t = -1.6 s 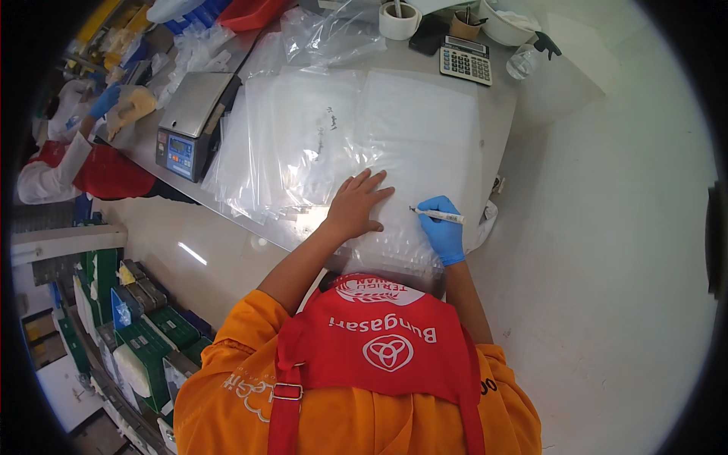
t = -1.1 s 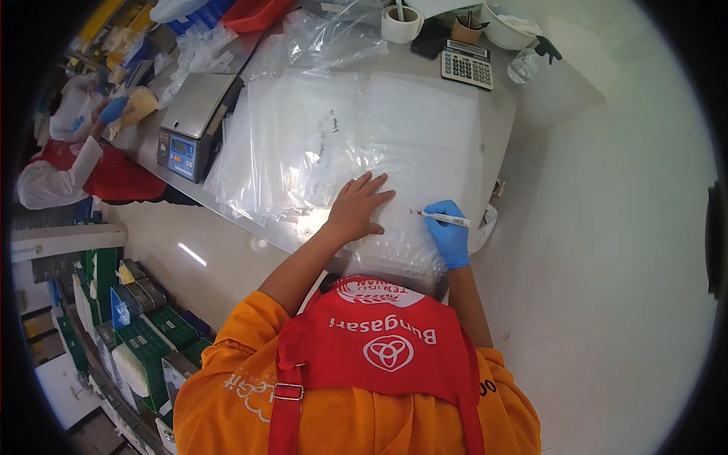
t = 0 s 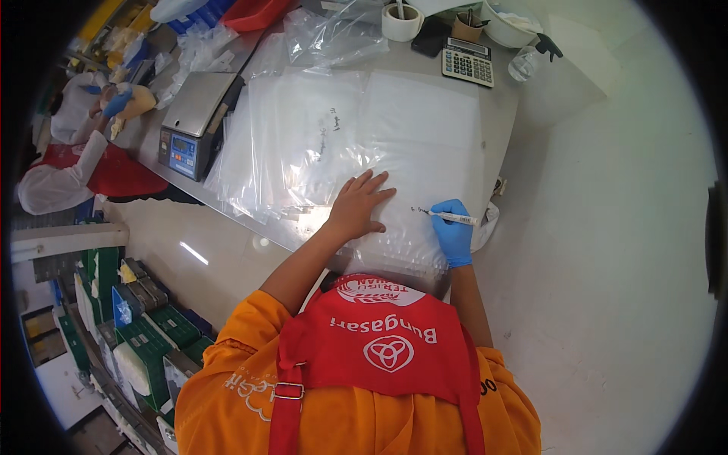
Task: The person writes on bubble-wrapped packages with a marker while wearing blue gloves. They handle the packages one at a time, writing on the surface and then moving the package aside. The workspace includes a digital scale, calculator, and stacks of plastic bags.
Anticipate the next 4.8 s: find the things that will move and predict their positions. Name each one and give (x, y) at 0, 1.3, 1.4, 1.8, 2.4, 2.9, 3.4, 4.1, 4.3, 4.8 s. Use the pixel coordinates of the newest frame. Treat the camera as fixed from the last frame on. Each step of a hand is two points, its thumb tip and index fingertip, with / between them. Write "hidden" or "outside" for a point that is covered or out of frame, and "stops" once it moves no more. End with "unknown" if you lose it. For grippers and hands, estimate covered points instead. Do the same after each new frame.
white marker pen: (452, 217) (463, 219) (461, 217) (467, 219) (473, 219) (458, 219) (483, 217) (450, 239) stops
clear plastic bag: (413, 204) (413, 204) (413, 204) (413, 204) (413, 204) (413, 204) (414, 205) (404, 218) (405, 208) (374, 117)
right hand: (433, 213)/(436, 211) (446, 213)/(446, 211) (446, 213)/(447, 211) (449, 214)/(451, 212) (453, 212)/(455, 210) (438, 214)/(441, 211) (467, 210)/(470, 204) (433, 250)/(432, 243) (436, 250)/(434, 243) (437, 245)/(434, 238)

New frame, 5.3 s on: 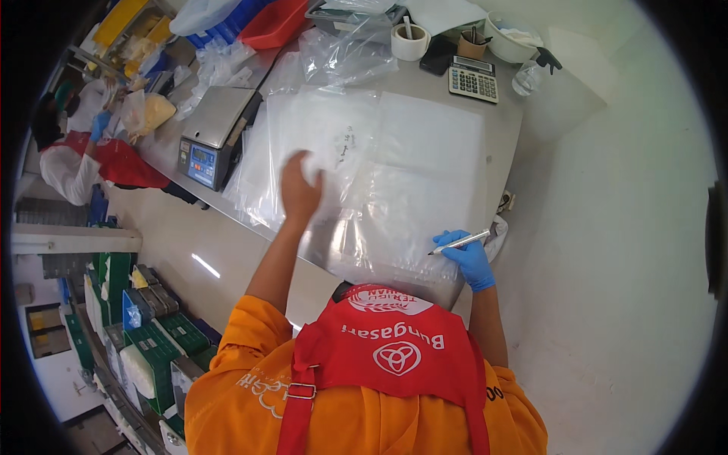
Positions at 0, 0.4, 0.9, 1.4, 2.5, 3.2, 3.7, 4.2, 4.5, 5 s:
white marker pen: (460, 242) (474, 229) (451, 232) (451, 235) (460, 237) (466, 237) (467, 238) (471, 238) (477, 241) (480, 239)
left hand: (319, 171)/(306, 153) (395, 236)/(405, 201) unknown
right hand: (444, 250)/(444, 244) (456, 223)/(459, 216) (436, 232)/(436, 228) (436, 233)/(437, 229) (445, 235)/(445, 232) (449, 234)/(450, 233) (449, 234)/(452, 234) (456, 236)/(456, 233) (459, 235)/(461, 235) (463, 237)/(465, 234)

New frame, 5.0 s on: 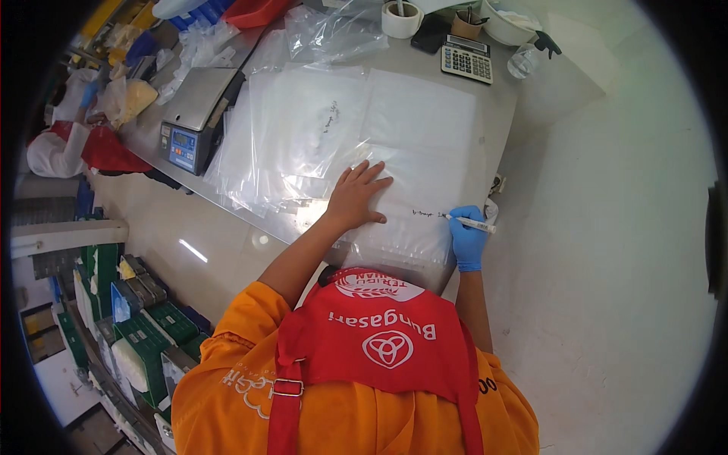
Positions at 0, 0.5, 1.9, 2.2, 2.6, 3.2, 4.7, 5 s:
white marker pen: (471, 223) (476, 223) (439, 216) (466, 210) (441, 214) (437, 217) (450, 220) (454, 219)
clear plastic bag: (407, 204) (407, 204) (302, 135) (322, 124) stops
right hand: (454, 220)/(455, 217) (458, 216)/(460, 213) (420, 213)/(422, 208) (449, 205)/(450, 201) (424, 212)/(427, 207) (422, 216)/(423, 213) (433, 217)/(435, 216) (436, 216)/(437, 215)

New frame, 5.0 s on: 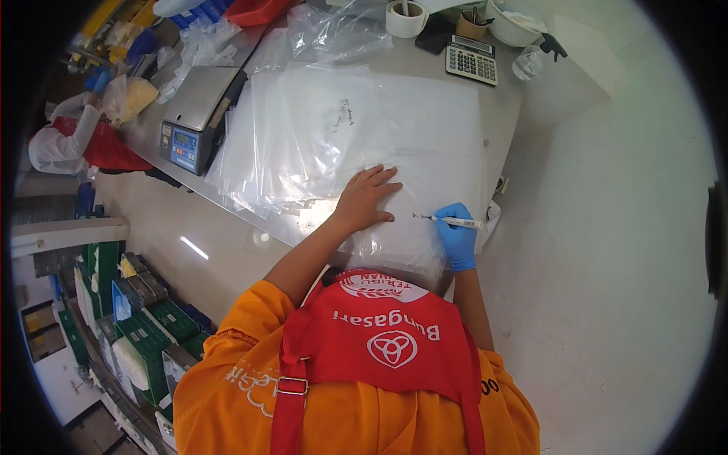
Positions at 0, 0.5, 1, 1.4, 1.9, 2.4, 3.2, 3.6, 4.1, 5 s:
white marker pen: (457, 222) (460, 222) (467, 224) (470, 226) (478, 226) (483, 224) (473, 250) (464, 246) (472, 230) (441, 220)
clear plastic bag: (417, 206) (417, 206) (417, 206) (417, 206) (417, 206) (419, 210) (432, 207) (424, 181) (315, 125) (320, 126)
right hand: (439, 219)/(440, 218) (442, 219)/(443, 219) (450, 220)/(451, 219) (454, 222)/(455, 220) (458, 219)/(461, 219) (466, 216)/(468, 214) (460, 256)/(456, 249) (448, 253)/(447, 247) (454, 232)/(453, 228) (424, 217)/(427, 213)

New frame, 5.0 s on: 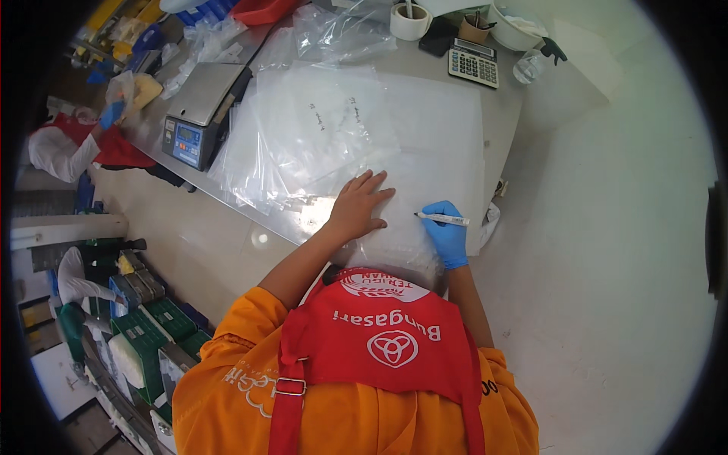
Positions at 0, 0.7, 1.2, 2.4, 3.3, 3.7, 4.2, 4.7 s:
white marker pen: (441, 218) (439, 220) (443, 219) (452, 223) (457, 224) (465, 225) stops
right hand: (424, 215)/(427, 211) (423, 219)/(424, 216) (428, 218)/(429, 216) (434, 221)/(435, 219) (438, 221)/(440, 220) (447, 220)/(449, 220) stops

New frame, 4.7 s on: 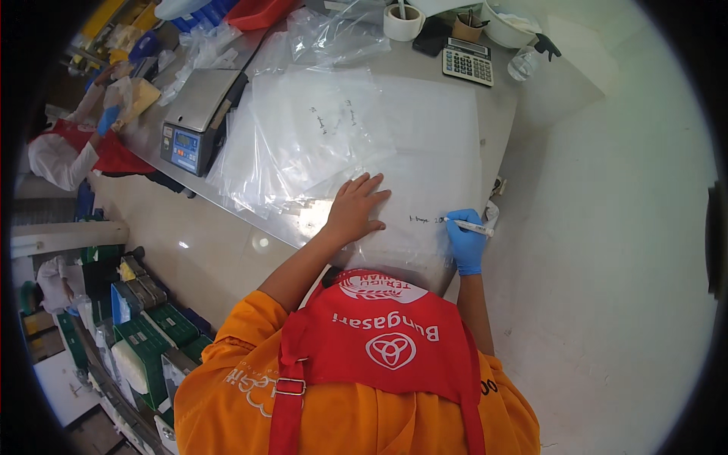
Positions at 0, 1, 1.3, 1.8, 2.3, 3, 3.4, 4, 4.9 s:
white marker pen: (469, 226) (519, 235) (504, 228) (480, 219) (446, 214) (438, 219) (439, 223) (445, 224) (450, 224)
clear plastic bag: (413, 210) (421, 224) (420, 153) (309, 143) stops
left hand: (381, 226)/(389, 194) (418, 181)/(412, 170) (400, 121)/(397, 125) (262, 143)/(248, 137) (378, 221)/(387, 194) (383, 227)/(390, 194) unknown
right hand: (451, 221)/(453, 220) (509, 225)/(510, 219) (490, 219)/(491, 214) (464, 210)/(466, 205) (425, 212)/(429, 206) (422, 220)/(423, 216) (423, 222)/(423, 219) (428, 222)/(429, 219) (432, 223)/(435, 221)

